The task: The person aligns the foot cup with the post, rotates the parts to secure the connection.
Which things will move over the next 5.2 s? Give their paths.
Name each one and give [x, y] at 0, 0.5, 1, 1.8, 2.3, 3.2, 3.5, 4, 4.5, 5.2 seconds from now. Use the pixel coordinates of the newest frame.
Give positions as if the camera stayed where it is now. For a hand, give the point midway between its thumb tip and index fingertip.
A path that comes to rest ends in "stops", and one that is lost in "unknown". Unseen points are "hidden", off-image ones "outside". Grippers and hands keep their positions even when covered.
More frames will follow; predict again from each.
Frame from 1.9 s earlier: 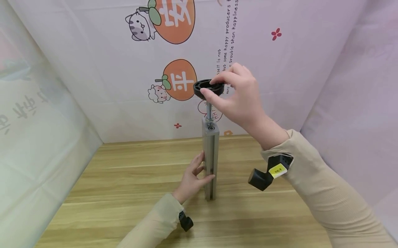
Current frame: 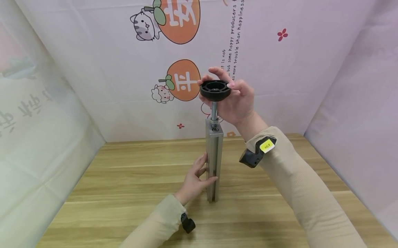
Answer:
right hand: [222, 79] [221, 83] [213, 91] [205, 91] [207, 90] [222, 79] [221, 78] [223, 78] [224, 81] [218, 91]

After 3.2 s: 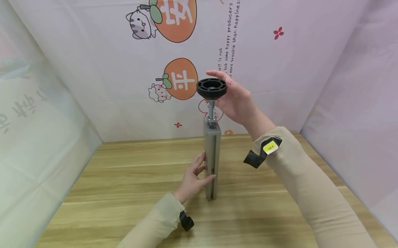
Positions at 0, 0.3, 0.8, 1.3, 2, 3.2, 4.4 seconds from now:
right hand: [219, 77] [218, 76] [220, 76] [221, 79] [215, 89] [207, 88] [225, 87]

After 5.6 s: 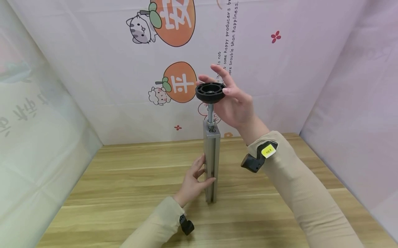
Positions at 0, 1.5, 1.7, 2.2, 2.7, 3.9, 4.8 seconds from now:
right hand: [221, 78] [201, 95] [202, 94] [213, 87] [217, 80] [214, 85] [208, 94]

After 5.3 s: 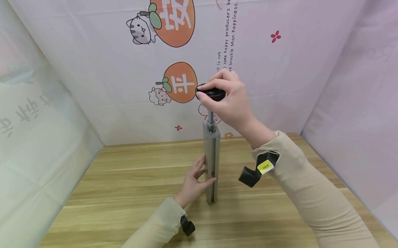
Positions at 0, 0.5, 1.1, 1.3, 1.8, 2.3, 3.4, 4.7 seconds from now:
right hand: [204, 93] [207, 91] [204, 97] [208, 96] [221, 82] [216, 82] [216, 83] [205, 95]

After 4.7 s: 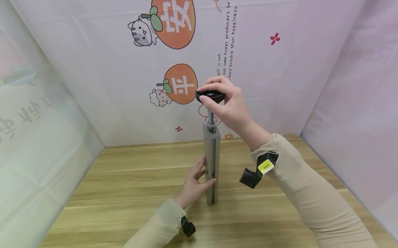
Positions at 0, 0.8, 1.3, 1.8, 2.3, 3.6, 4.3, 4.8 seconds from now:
right hand: [205, 96] [205, 93] [206, 95] [205, 95] [218, 89] [216, 85] [212, 91] [208, 96]

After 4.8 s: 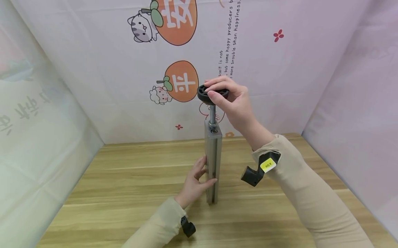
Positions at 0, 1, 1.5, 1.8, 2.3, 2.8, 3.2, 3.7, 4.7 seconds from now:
right hand: [211, 94] [211, 92] [207, 92] [212, 90] [224, 82] [219, 80] [218, 83] [217, 90] [212, 92]

